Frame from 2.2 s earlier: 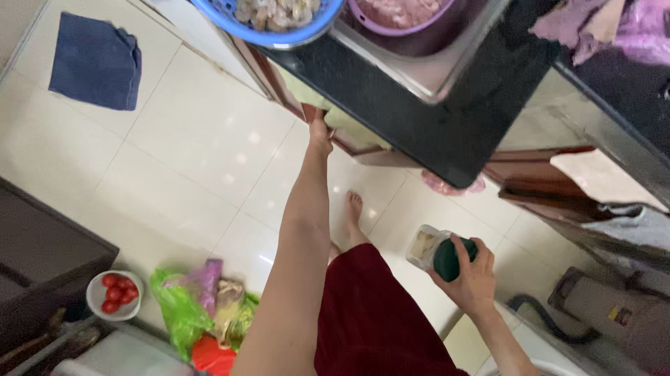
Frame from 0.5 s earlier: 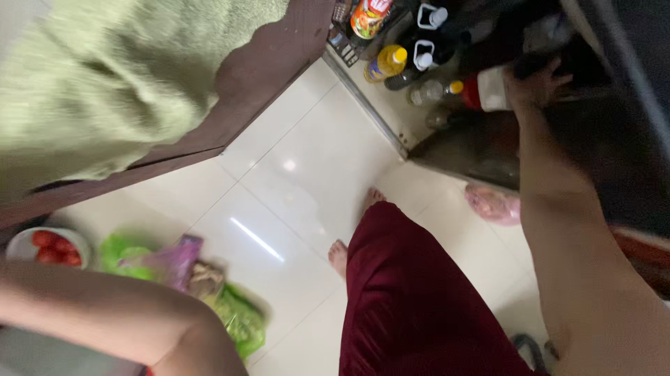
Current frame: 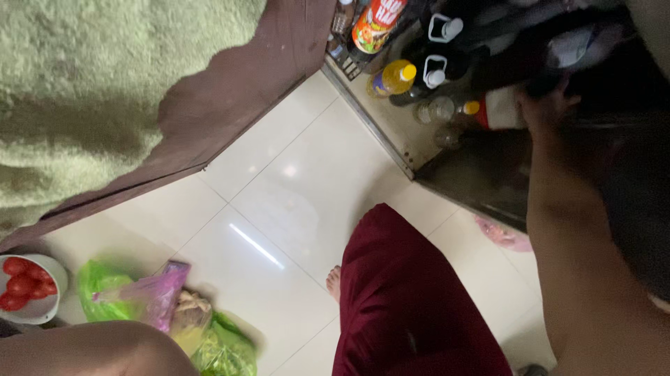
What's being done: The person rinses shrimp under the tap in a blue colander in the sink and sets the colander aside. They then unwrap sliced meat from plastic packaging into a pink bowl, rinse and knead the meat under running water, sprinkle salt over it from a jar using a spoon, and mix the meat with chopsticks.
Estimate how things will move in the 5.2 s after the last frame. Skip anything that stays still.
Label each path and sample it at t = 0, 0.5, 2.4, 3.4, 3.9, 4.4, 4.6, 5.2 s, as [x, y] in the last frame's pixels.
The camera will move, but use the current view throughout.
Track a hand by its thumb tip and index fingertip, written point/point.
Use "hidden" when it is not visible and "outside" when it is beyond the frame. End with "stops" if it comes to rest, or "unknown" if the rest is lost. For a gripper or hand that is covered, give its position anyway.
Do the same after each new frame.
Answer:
salt jar with green lid: [513, 104] [492, 99] hidden hidden hidden hidden hidden hidden
right hand: [512, 88]/[572, 60] [474, 99]/[513, 87] unknown

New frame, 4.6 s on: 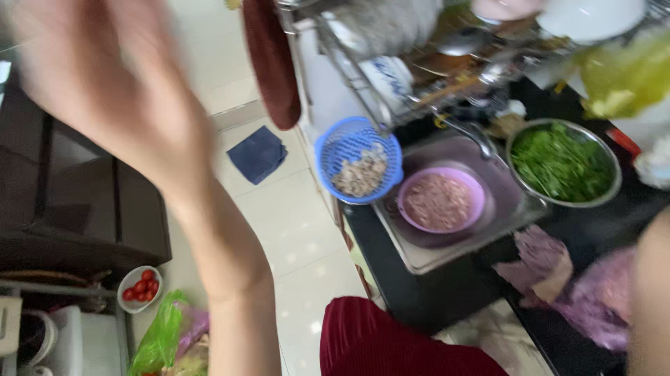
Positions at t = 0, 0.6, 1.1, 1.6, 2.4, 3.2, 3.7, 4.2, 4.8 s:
pair of wooden chopsticks: hidden [554, 181] [470, 195] [462, 213] [443, 210] [437, 204] [468, 198] [452, 201] [458, 204]
pink plastic bowl: [441, 200] [441, 200] [428, 196] [425, 203] stops
left hand: [114, 19]/outside [441, 197]/[439, 180] [407, 213]/[395, 206] [399, 226]/[395, 217] [399, 228]/[398, 227] [402, 222]/[401, 220] [400, 224]/[396, 222] [400, 227]/[386, 228] [400, 227]/[397, 226]
right hand: [550, 76]/[543, 71] outside/[662, 168] [472, 187]/[469, 188] [452, 206]/[449, 206] [439, 206]/[437, 207] [433, 199]/[430, 200] [472, 194]/[470, 193] [452, 198]/[451, 198] [458, 200]/[455, 204]

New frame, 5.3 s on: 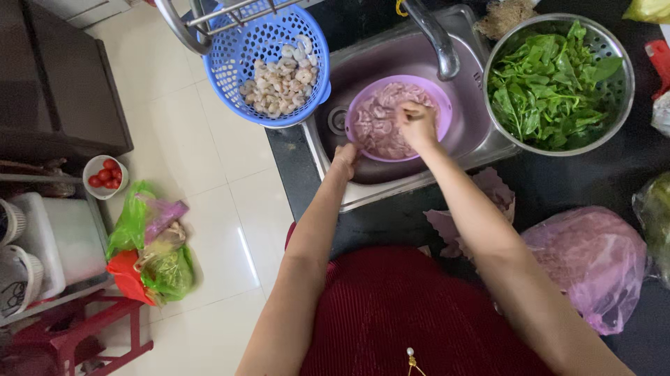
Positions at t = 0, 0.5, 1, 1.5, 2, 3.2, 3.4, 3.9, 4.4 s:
pair of wooden chopsticks: [408, 114] [447, 136] [418, 108] [439, 117] [437, 112] [422, 133] [411, 138] [413, 151] [410, 157]
right hand: [394, 108]/[389, 110] [453, 130]/[448, 128] [414, 96]/[417, 115] [442, 109]/[438, 117] [443, 96]/[440, 104] [415, 130]/[411, 129] [405, 140]/[403, 139] [405, 158]/[400, 151] [413, 168]/[400, 159]

